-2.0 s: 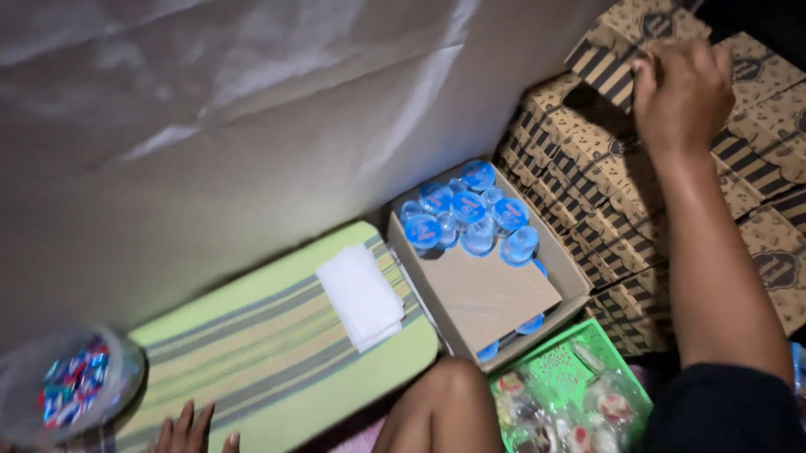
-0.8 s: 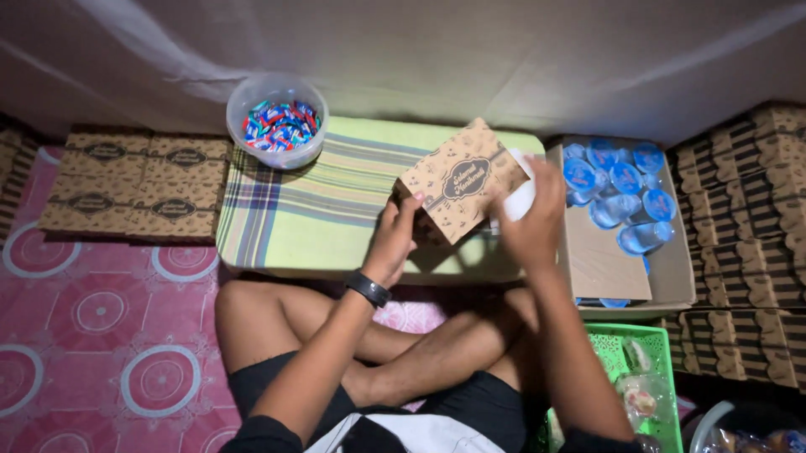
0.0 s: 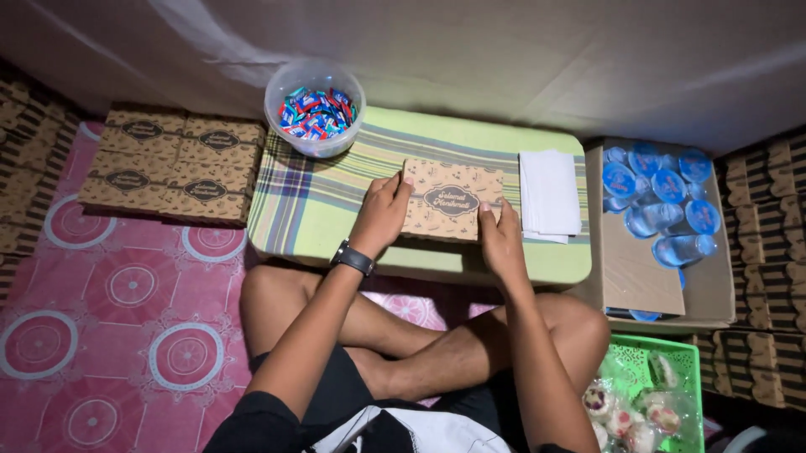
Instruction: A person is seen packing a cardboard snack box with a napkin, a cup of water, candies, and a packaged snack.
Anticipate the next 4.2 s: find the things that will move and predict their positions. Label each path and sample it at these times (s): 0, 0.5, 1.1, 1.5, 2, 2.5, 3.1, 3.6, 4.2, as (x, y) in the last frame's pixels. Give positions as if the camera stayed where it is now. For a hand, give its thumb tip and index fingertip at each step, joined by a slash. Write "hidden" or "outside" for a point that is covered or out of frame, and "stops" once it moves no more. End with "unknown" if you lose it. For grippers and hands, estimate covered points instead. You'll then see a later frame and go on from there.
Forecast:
brown printed cardboard snack box: (452, 200) (453, 198) (454, 200) (459, 207) (458, 211) (456, 182) (451, 174) stops
left hand: (414, 183)/(406, 178) (410, 248)/(431, 197) (407, 236)/(424, 208) (413, 230)/(425, 189) (421, 194)/(418, 168) (401, 137)/(413, 159) (400, 160)/(398, 134) (380, 175)/(379, 145) (368, 204)/(371, 183)
right hand: (483, 205)/(497, 199) (469, 252)/(473, 212) (489, 238)/(478, 220) (499, 240)/(498, 207) (502, 208)/(503, 181) (522, 154)/(505, 182) (505, 173)/(509, 144) (548, 171)/(564, 159) (564, 202)/(569, 201)

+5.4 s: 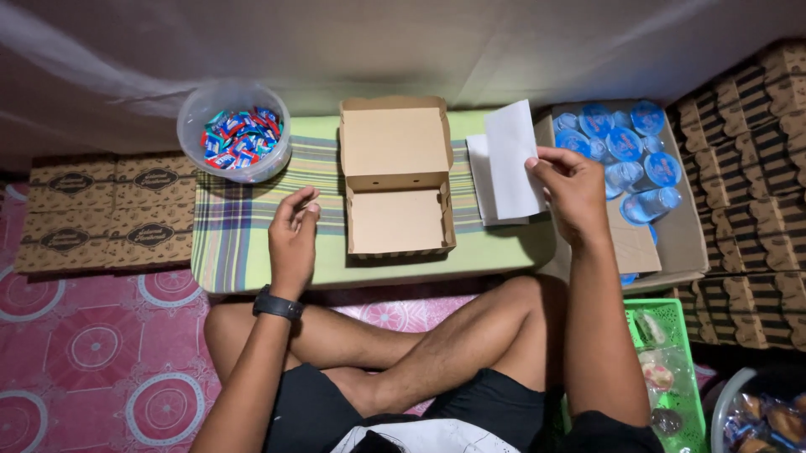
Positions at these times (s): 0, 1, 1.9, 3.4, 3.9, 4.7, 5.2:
white paper napkin: (514, 161) (373, 193) (393, 183) (408, 222) (409, 220) (409, 224) (412, 229)
left hand: (315, 208)/(312, 187) (394, 194)/(394, 204) (378, 188)/(375, 173) (386, 206)/(387, 210) (382, 221)/(387, 207) stops
right hand: (531, 163)/(536, 153) (403, 220)/(409, 183) (446, 201)/(438, 183) (439, 233)/(426, 208) (443, 235)/(427, 197) (444, 244)/(429, 198) (443, 246)/(425, 198)

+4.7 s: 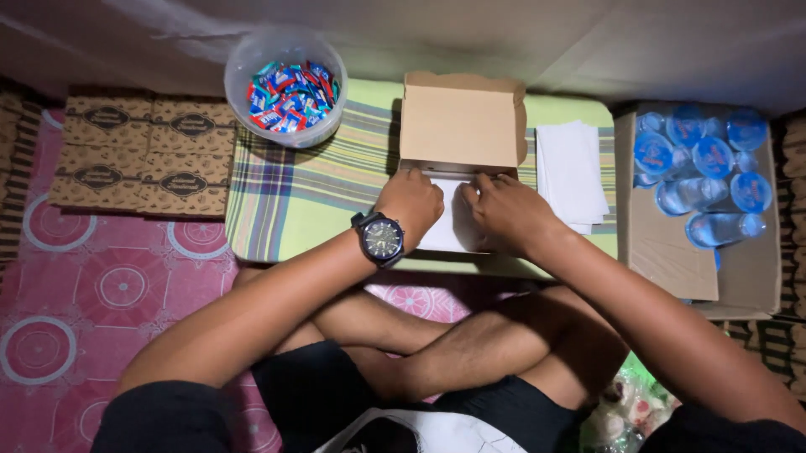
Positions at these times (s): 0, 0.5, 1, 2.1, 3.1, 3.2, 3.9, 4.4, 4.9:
brown printed cardboard snack box: (461, 164) (461, 164) (466, 148) (464, 157) (483, 151) stops
white paper napkin: (450, 216) (452, 221) (466, 199) stops
clear water cup with blue lid: (652, 156) (652, 156) (652, 156) (652, 156) (645, 141) (644, 143) (670, 144) (506, 185) (483, 203)
left hand: (419, 205)/(424, 195) (423, 208)/(428, 191) (428, 162)/(397, 133) (414, 174)/(399, 147) (413, 185)/(417, 160) (412, 185)/(416, 160) (407, 173)/(409, 150) (500, 237)/(484, 156) (474, 221)/(476, 165)
right hand: (485, 243)/(477, 191) (484, 245)/(473, 192) (509, 175)/(525, 155) (512, 183)/(517, 160) (634, 166)/(658, 125) (629, 164)/(659, 123) (652, 157)/(687, 97) (489, 205)/(524, 150) (475, 232)/(493, 181)

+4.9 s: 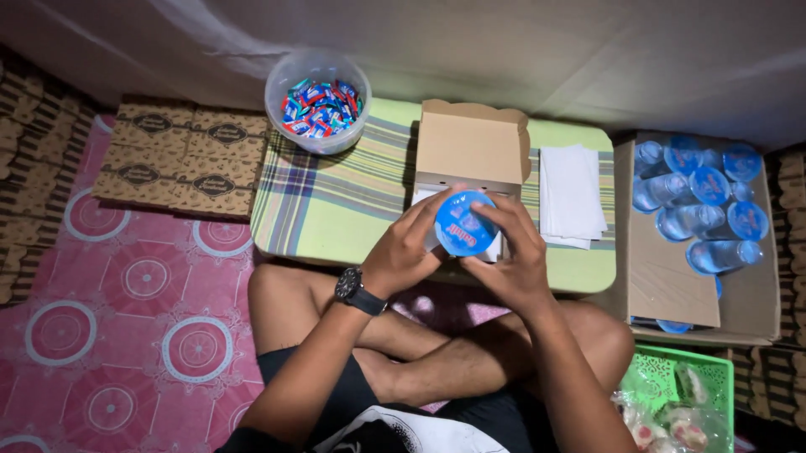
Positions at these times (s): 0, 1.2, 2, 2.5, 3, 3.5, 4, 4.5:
clear water cup with blue lid: (465, 224) (457, 209) (450, 209) (491, 205) (452, 207) (452, 230) (458, 219) (475, 217)
left hand: (458, 240)/(459, 188) (460, 237)/(463, 185) (464, 199)/(448, 177) (467, 212)/(468, 180) (457, 216)/(459, 195) (471, 252)/(472, 204) (454, 205)/(456, 165) (447, 157)/(460, 178)
right hand: (459, 250)/(475, 204) (487, 218)/(470, 194) (489, 223)/(475, 207) (518, 211)/(485, 190) (475, 228)/(480, 183) (463, 258)/(475, 204) (489, 226)/(500, 172) (458, 254)/(483, 189)

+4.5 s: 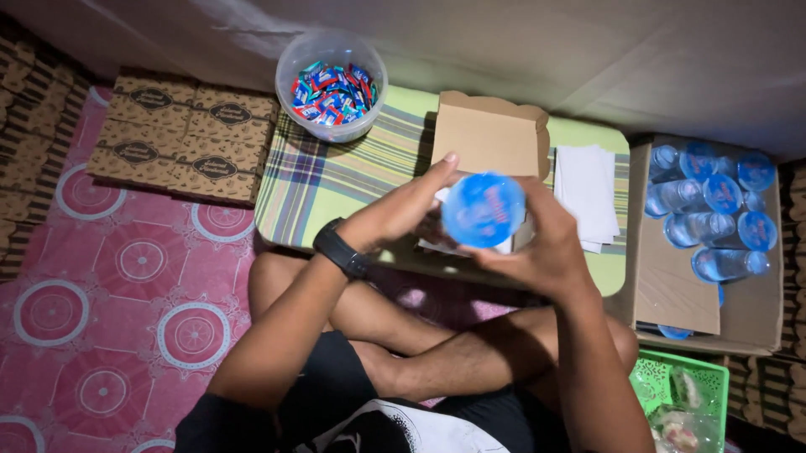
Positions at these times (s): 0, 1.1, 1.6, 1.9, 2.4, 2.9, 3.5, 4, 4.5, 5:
clear water cup with blue lid: (481, 213) (442, 223) (447, 223) (444, 221) (440, 210) stops
blue and red wrapped candy: hidden hidden hidden hidden hidden hidden hidden (404, 106) (505, 151) (535, 165)
left hand: (461, 150)/(469, 173) (432, 232)/(436, 189) (436, 232)/(432, 193) (432, 225)/(428, 192) (414, 204)/(414, 167) (303, 71)/(311, 69) (316, 66)/(317, 67) (386, 111)/(382, 107) (486, 155)/(478, 148) (514, 174)/(507, 166)
right hand: (465, 249)/(494, 184) (451, 217)/(450, 196) (453, 227)/(454, 201) (454, 225)/(455, 198) (450, 222)/(455, 192) (447, 218)/(461, 190) (454, 220)/(464, 202) (460, 213)/(460, 196) (511, 193)/(509, 176) (546, 174)/(533, 176)

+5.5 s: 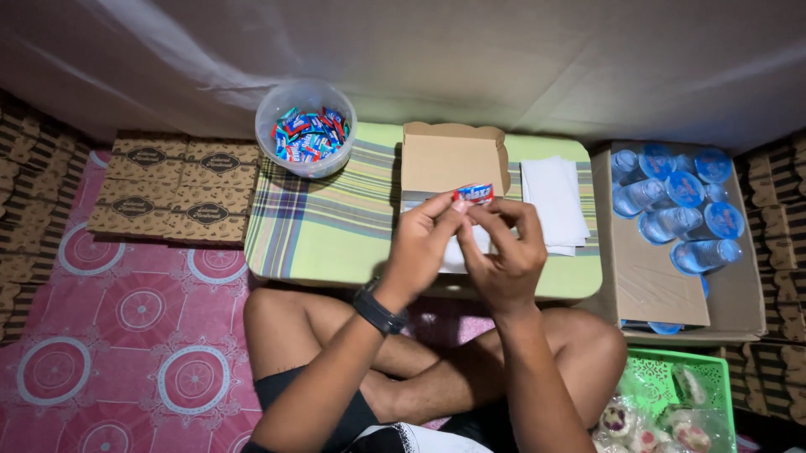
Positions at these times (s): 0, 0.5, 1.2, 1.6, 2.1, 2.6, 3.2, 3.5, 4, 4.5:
blue and red wrapped candy: (474, 195) (461, 200) (468, 207) (473, 206) (451, 209) (452, 204) (444, 207) (433, 202) (412, 209) (412, 212)
left hand: (460, 208)/(474, 193) (452, 202)/(465, 209) (448, 209)/(470, 212) (466, 225)/(444, 185) (443, 216)/(459, 201) (433, 209)/(437, 183) (439, 213)/(460, 188) (419, 194)/(423, 163) (403, 228)/(401, 216) (408, 227)/(402, 218)
right hand: (464, 212)/(465, 206) (468, 209)/(477, 181) (479, 216)/(483, 187) (480, 217)/(484, 218) (458, 215)/(467, 198) (463, 216)/(473, 206) (452, 233)/(465, 212) (442, 208)/(440, 197) (429, 213)/(420, 223) (424, 220)/(424, 230)

